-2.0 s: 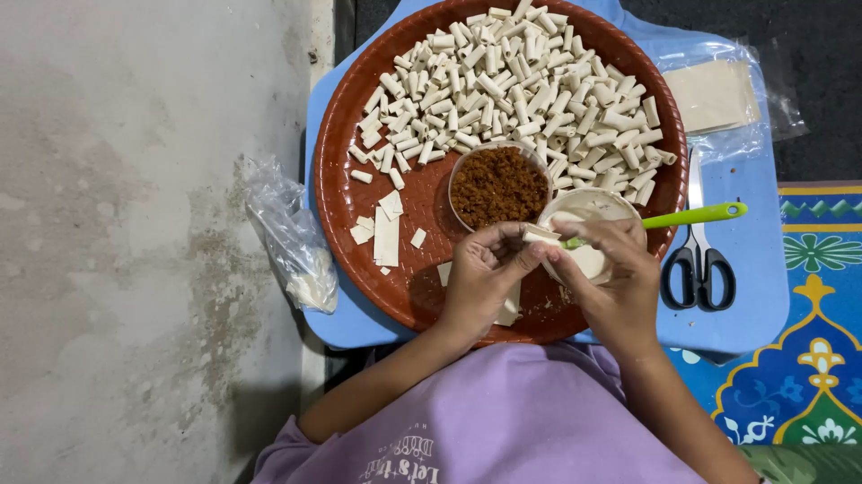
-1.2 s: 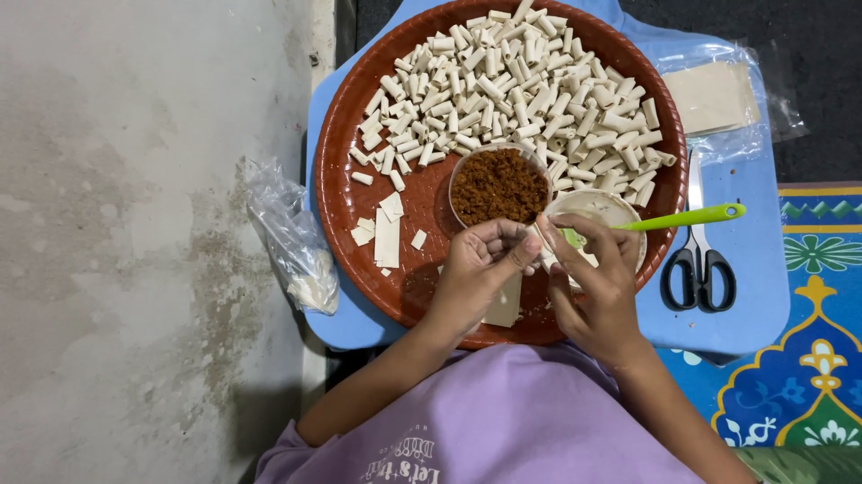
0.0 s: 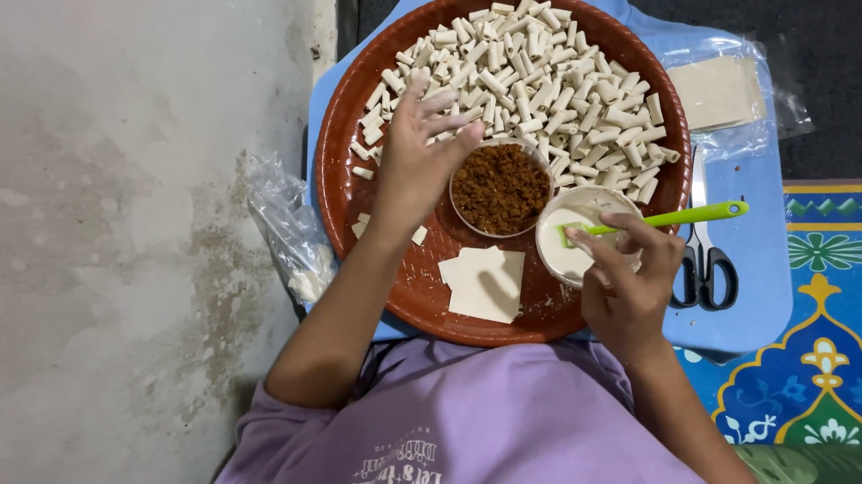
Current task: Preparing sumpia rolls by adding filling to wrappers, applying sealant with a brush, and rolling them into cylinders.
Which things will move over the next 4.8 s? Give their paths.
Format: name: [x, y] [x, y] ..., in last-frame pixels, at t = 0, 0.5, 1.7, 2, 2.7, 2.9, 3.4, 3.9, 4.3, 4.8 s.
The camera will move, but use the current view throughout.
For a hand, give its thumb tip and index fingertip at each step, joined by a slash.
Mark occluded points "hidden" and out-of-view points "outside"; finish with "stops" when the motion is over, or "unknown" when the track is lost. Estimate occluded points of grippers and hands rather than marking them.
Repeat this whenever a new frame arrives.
sumpia wrapper strip: [480, 262] [477, 259] [494, 210] [497, 200] [485, 188] [451, 185] [450, 208] [459, 205] [479, 206] [487, 201]
left hand: [481, 125]/[419, 72] [463, 281]/[456, 256] [489, 240]/[501, 209] [504, 245]/[501, 195] [482, 226]/[476, 171] [444, 207]/[435, 157] [448, 225]/[426, 183] [451, 213]/[439, 193] [470, 225]/[465, 191] [488, 228]/[476, 187]
right hand: [605, 263]/[573, 230] [615, 249]/[574, 226] [559, 239]/[518, 202] [552, 228]/[505, 188] [553, 230]/[516, 208] [575, 170]/[552, 165] [500, 205]/[506, 189] [520, 189]/[522, 175] [503, 226]/[500, 216] [506, 215]/[507, 210]

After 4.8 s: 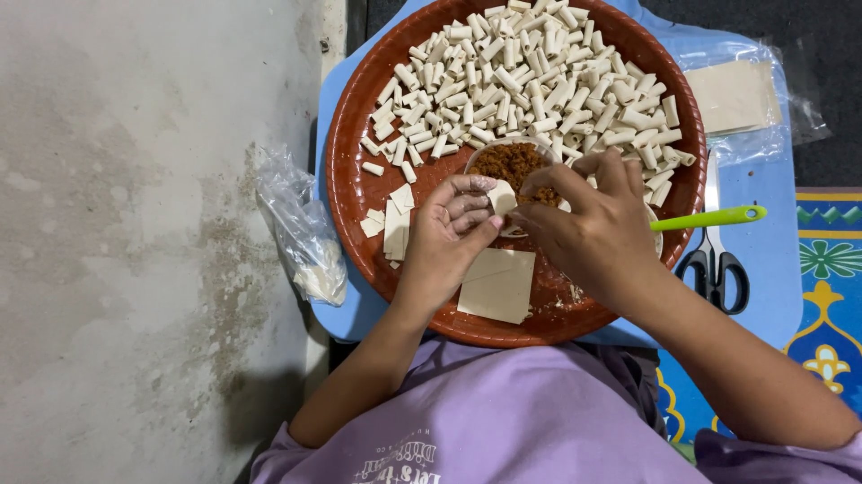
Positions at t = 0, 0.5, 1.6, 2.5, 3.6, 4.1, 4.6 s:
left hand: [502, 228]/[490, 185] [502, 221]/[487, 180] [506, 213]/[498, 177] [514, 211]/[501, 174] [512, 214]/[511, 184] [516, 212]/[510, 188] [502, 209]/[487, 175]
right hand: [521, 215]/[522, 209] [521, 223]/[520, 206] [539, 213]/[536, 215] [533, 220]/[533, 214] [538, 217]/[538, 214] [540, 206]/[545, 181] [532, 207]/[569, 179]

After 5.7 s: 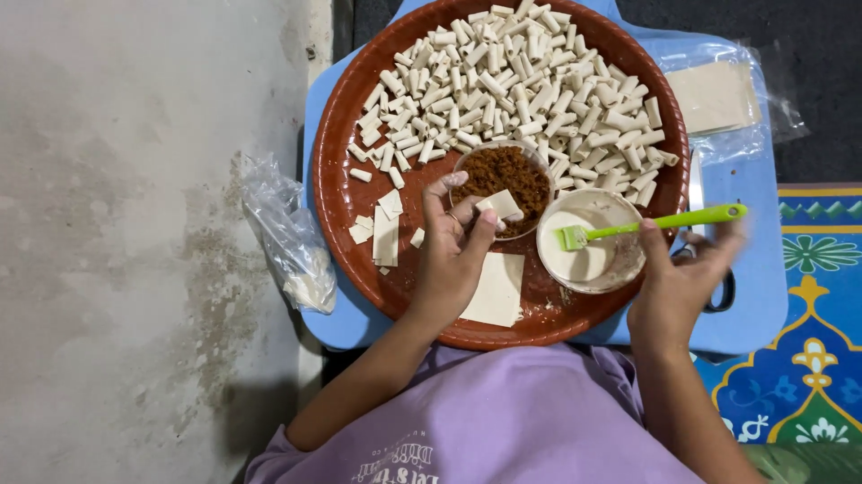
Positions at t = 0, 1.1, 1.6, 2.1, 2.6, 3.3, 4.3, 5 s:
green silicone brush: [653, 225] [705, 253] [680, 241] [654, 232] stops
sumpia wrapper strip: [501, 207] [557, 220] [559, 223] [557, 226] [560, 232] [562, 234] [554, 238] hidden
left hand: [491, 218]/[466, 175] [551, 233]/[549, 219] [547, 234]/[547, 221] [550, 237]/[546, 225] [560, 247]/[551, 231] [555, 236]/[553, 240] [549, 234]/[549, 242] [474, 271]/[464, 245]
right hand: [644, 227]/[734, 205] [764, 263]/[759, 253] [687, 238]/[748, 207] [574, 235]/[572, 245] [572, 233]/[587, 233] [559, 244]/[564, 219] [571, 226]/[566, 235] [607, 239]/[625, 232]

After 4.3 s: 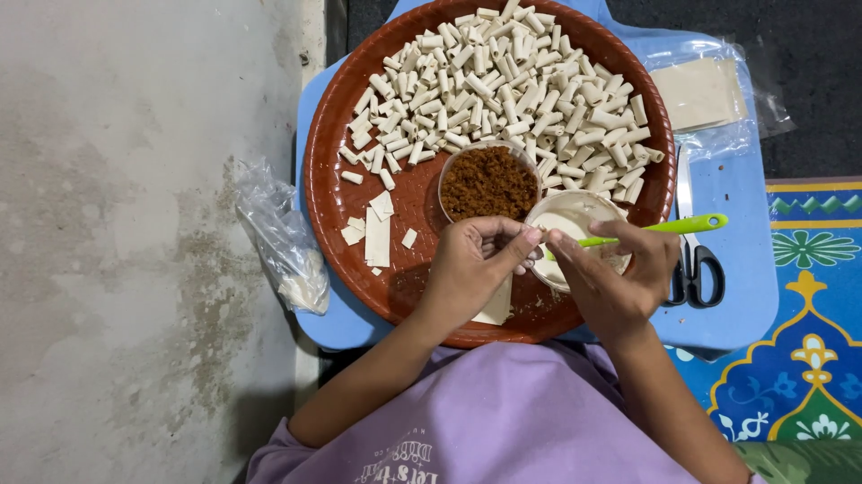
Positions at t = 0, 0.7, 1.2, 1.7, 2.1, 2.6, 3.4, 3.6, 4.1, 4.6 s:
sumpia wrapper strip: [445, 274] [445, 274] [468, 270] [485, 228] [478, 205] [431, 200] [404, 202] [403, 203] [402, 205] [439, 199]
left hand: [535, 236]/[537, 244] [464, 274]/[454, 248] [461, 277]/[453, 270] [492, 255]/[490, 225] [485, 237]/[484, 207] [430, 223]/[425, 185] [419, 229]/[417, 199] [418, 230]/[416, 199] [417, 229]/[418, 199] [452, 223]/[453, 191]
right hand: [558, 228]/[553, 237] [594, 240]/[611, 234] [592, 242]/[609, 237] [554, 249]/[499, 221] [536, 246]/[495, 207] [576, 178]/[545, 175] [477, 216]/[473, 206] [471, 218]/[467, 207] [475, 202]/[476, 196] [496, 228]/[498, 218]

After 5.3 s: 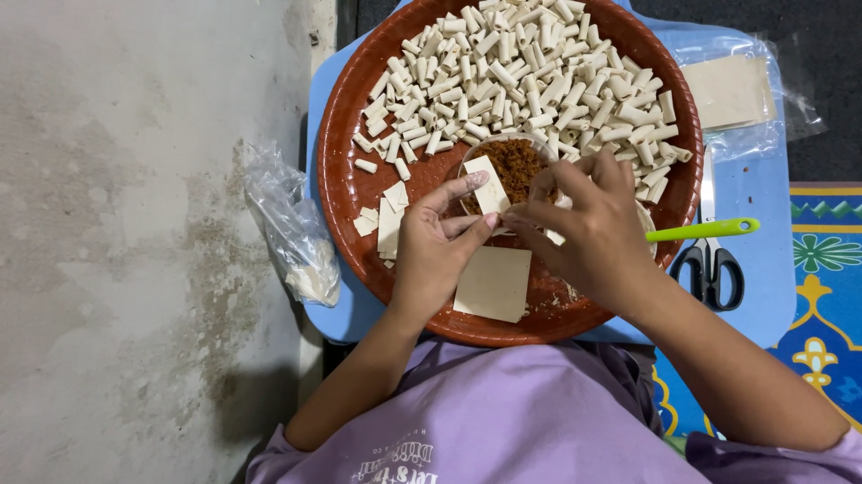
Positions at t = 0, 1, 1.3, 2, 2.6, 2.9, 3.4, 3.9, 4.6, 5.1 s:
sumpia wrapper strip: [488, 188] [500, 194] [496, 196] [504, 200] [504, 198] [506, 202] [476, 200] [519, 217] [542, 218] [537, 222]
left hand: [497, 218]/[481, 179] [503, 227]/[495, 191] [494, 221]/[487, 189] [504, 231]/[498, 199] [505, 230]/[498, 200] [502, 235]/[498, 203] [469, 227]/[465, 194] [510, 247]/[510, 209] [538, 245]/[533, 225] [528, 236]/[525, 215]
right hand: [522, 221]/[520, 215] [514, 233]/[534, 226] [529, 224]/[525, 224] [509, 233]/[523, 227] [522, 230]/[518, 221] [518, 230]/[520, 225] [579, 184]/[582, 180] [562, 243]/[560, 233] [547, 245]/[558, 241] [550, 245]/[550, 241]

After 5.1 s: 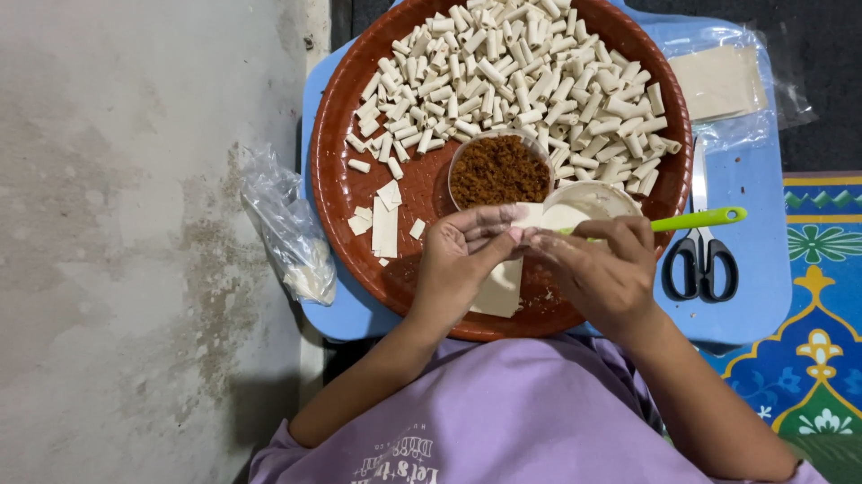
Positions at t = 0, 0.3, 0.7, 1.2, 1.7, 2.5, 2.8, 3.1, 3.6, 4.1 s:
green silicone brush: [660, 223] [660, 223] [660, 223] [635, 252] [692, 234] [677, 222] [663, 218] stops
sumpia wrapper strip: [528, 219] [535, 214] [521, 217] [529, 226] [540, 224] [551, 226] [553, 227] [551, 228] [551, 233] [551, 251]
left hand: [518, 234]/[516, 213] [525, 241]/[484, 187] [513, 235]/[473, 177] [518, 238]/[503, 191] [529, 237]/[509, 186] [540, 243]/[523, 196] [545, 238]/[524, 201] [548, 243]/[527, 203] [546, 243]/[499, 200] [543, 238]/[503, 199]
right hand: [541, 242]/[540, 238] [542, 228]/[560, 224] [655, 219]/[790, 217] [612, 252]/[612, 249] [674, 235]/[709, 233] [687, 202]/[742, 191] [582, 250]/[587, 257] [563, 242]/[567, 246] [559, 242]/[568, 236] [567, 235]/[565, 247]

